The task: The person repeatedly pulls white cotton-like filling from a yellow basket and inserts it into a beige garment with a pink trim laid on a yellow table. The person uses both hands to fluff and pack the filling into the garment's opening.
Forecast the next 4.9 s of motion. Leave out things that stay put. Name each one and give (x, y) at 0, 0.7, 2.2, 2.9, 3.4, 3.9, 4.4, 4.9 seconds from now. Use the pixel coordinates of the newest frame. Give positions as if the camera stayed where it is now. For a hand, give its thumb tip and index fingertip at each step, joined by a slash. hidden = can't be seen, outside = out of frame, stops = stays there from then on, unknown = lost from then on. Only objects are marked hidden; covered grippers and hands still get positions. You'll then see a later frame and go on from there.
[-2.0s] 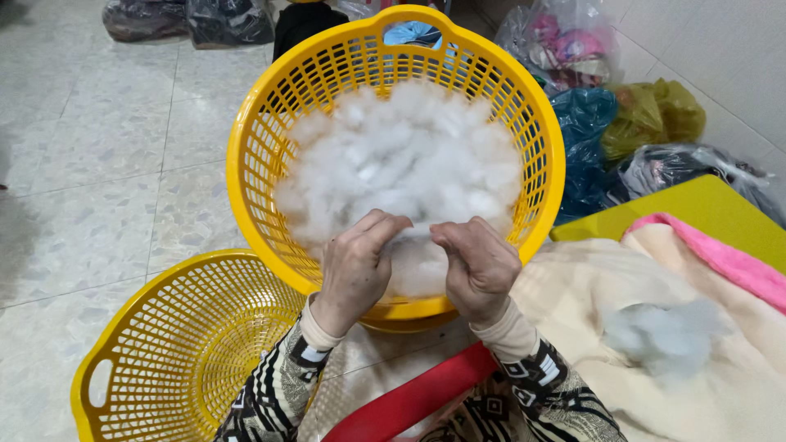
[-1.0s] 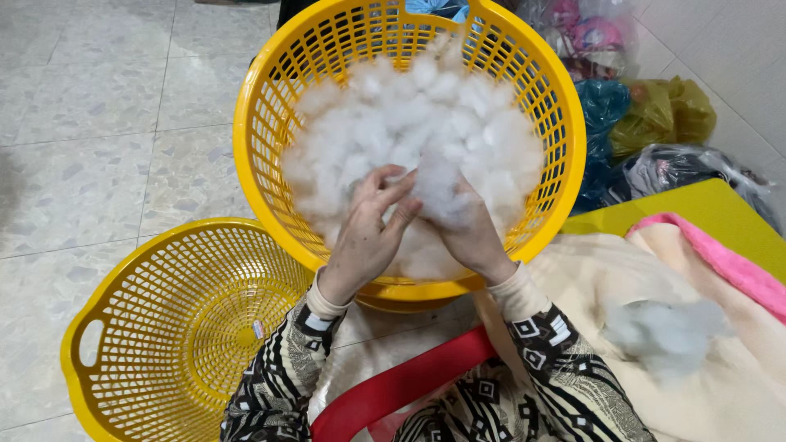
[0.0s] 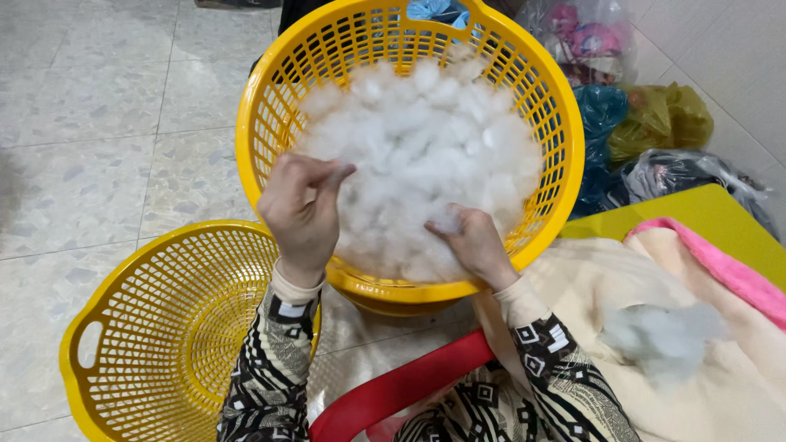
clump of white filling: (438, 225) (433, 228) (425, 243) (416, 225) (435, 226) (439, 223) (425, 236) (436, 226)
left hand: (345, 170)/(329, 175) (323, 173)/(329, 147) (421, 234)/(425, 223) (409, 235)/(390, 206) (355, 183)/(352, 168) (436, 229)/(423, 179) (385, 203)/(398, 190) (415, 230)/(401, 181)
right hand: (430, 225)/(437, 221) (440, 238)/(430, 222) (441, 220)/(441, 217) (448, 223)/(453, 187) (447, 226)/(451, 213) (445, 231)/(456, 194) (437, 237)/(437, 238) (448, 230)/(449, 229)

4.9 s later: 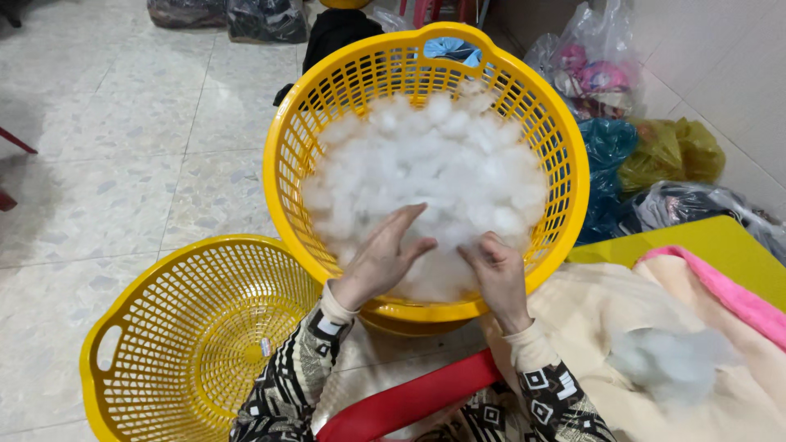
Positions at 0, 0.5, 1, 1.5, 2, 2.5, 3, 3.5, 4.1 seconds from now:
clump of white filling: (450, 248) (449, 259) (449, 246) (441, 270) (522, 251) hidden hidden hidden hidden
large wad of white filling: (669, 362) (669, 362) (669, 362) (669, 362) (669, 362) (669, 362) (669, 362) (657, 351) (755, 360)
left hand: (429, 251)/(417, 204) (441, 271)/(437, 248) (438, 257)/(442, 246) (376, 205)/(373, 179) (403, 248)/(393, 202) (456, 262)/(462, 202) (661, 391)/(720, 356) (628, 358)/(648, 353) (716, 369)/(726, 352)
right hand: (461, 253)/(462, 252) (584, 200)/(597, 189) (457, 261)/(460, 229) (458, 262)/(460, 260) (536, 256)/(533, 237) (574, 310)/(617, 275) (722, 406)/outside (662, 405)/(768, 398) (672, 415)/outside

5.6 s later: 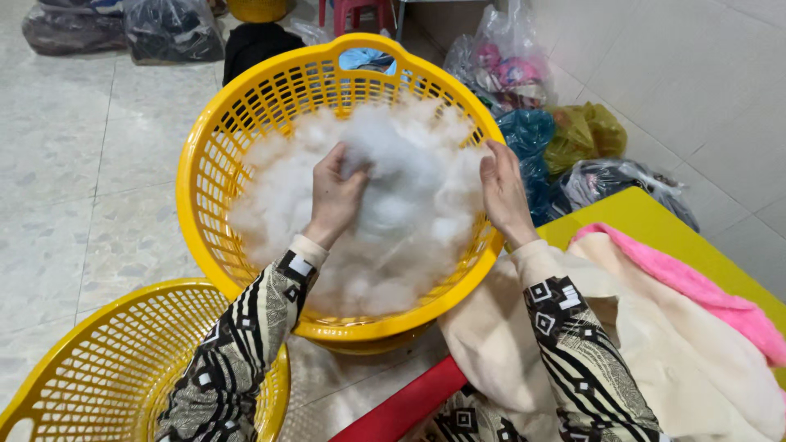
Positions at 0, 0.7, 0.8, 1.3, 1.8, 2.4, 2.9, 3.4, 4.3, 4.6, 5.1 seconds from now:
large wad of white filling: (393, 169) (396, 204) (396, 198) (375, 247) (397, 244) (395, 274) (406, 271) (393, 274) (388, 273) (388, 278) (387, 260)
left hand: (367, 168)/(370, 155) (381, 173)/(381, 173) (385, 186)/(385, 161) (293, 149)/(286, 152) (397, 290)/(393, 180) (406, 273)/(409, 257) (405, 268)/(411, 244) (387, 228)/(393, 213) (358, 211)/(357, 172) (382, 239)/(386, 232) (297, 173)/(286, 133)
right hand: (481, 164)/(491, 143) (400, 215)/(433, 144) (391, 232)/(430, 155) (399, 247)/(388, 226) (407, 257)/(391, 223) (429, 230)/(426, 221) (443, 192)/(460, 150) (394, 264)/(390, 244) (392, 268)/(391, 242) (392, 260)/(394, 253) (398, 261)/(406, 224)

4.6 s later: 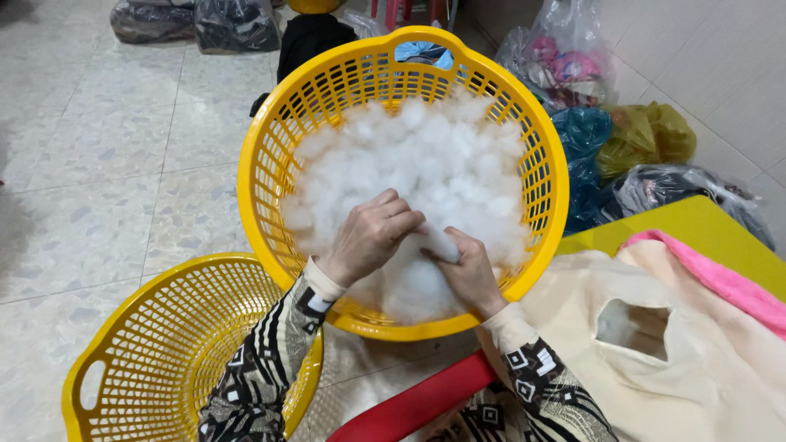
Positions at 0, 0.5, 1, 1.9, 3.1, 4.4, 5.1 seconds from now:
large wad of white filling: (420, 268) (420, 250) (426, 258) (436, 257) (419, 250) (411, 252) (420, 263)
left hand: (417, 229)/(422, 222) (339, 158)/(332, 120) (439, 252)/(441, 210) (433, 279)/(434, 208) (417, 235)/(421, 217) (402, 251)/(404, 175) (420, 250)/(429, 239)
right hand: (425, 250)/(428, 243) (431, 252)/(441, 215) (442, 247)/(453, 217) (459, 207)/(474, 151) (433, 255)/(442, 176) (425, 252)/(427, 211) (493, 230)/(484, 222)

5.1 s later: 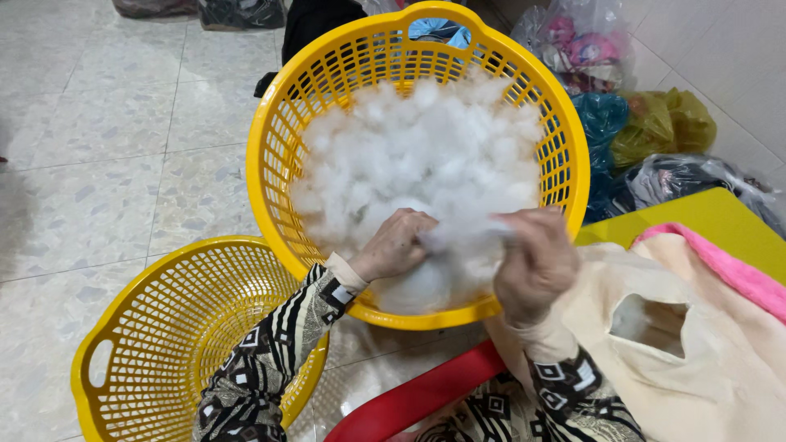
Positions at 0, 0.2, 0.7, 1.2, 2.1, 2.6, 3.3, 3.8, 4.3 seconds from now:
large wad of white filling: (430, 258) (424, 264) (419, 252) (418, 261) (416, 261) (417, 266) (419, 258) (400, 236) (342, 210)
left hand: (429, 244)/(438, 232) (441, 243)/(434, 229) (422, 229)/(435, 217) (272, 151)/(263, 129) (366, 197)/(376, 192) (426, 287)/(427, 215) (416, 266)/(416, 225) (382, 239)/(371, 201) (341, 218)/(321, 190)
right hand: (510, 227)/(502, 219) (571, 156)/(583, 145) (416, 265)/(437, 196) (426, 253)/(427, 235) (421, 263)/(427, 241) (433, 257)/(424, 239) (468, 189)/(473, 153) (449, 254)/(451, 234) (428, 240)/(443, 191)

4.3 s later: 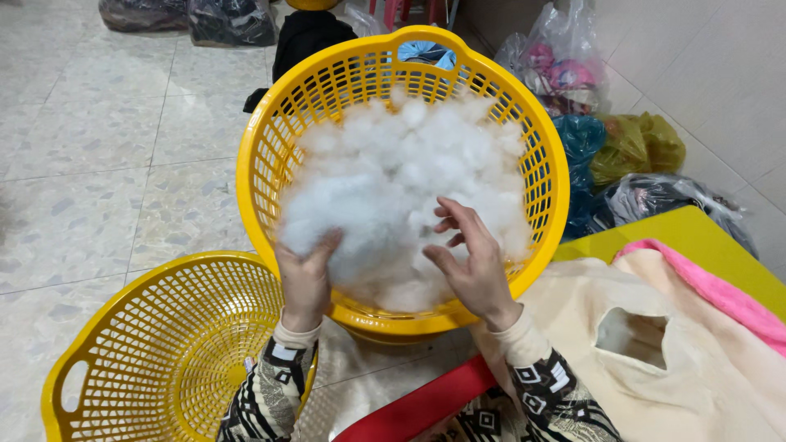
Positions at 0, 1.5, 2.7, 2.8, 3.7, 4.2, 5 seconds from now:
large wad of white filling: (340, 225) (406, 268) (409, 276) (407, 276) (416, 280) (436, 271) (430, 269)
left hand: (339, 233)/(320, 205) (386, 234)/(386, 233) (402, 234)/(409, 230) (368, 218)/(373, 213) (418, 280)/(418, 262) (434, 295)/(416, 235) (430, 289)/(404, 243)
right hand: (424, 255)/(439, 207) (419, 270)/(409, 242) (413, 269)/(417, 257) (416, 269)/(416, 252) (440, 264)/(441, 256) (470, 213)/(477, 179) (489, 197)/(511, 161)

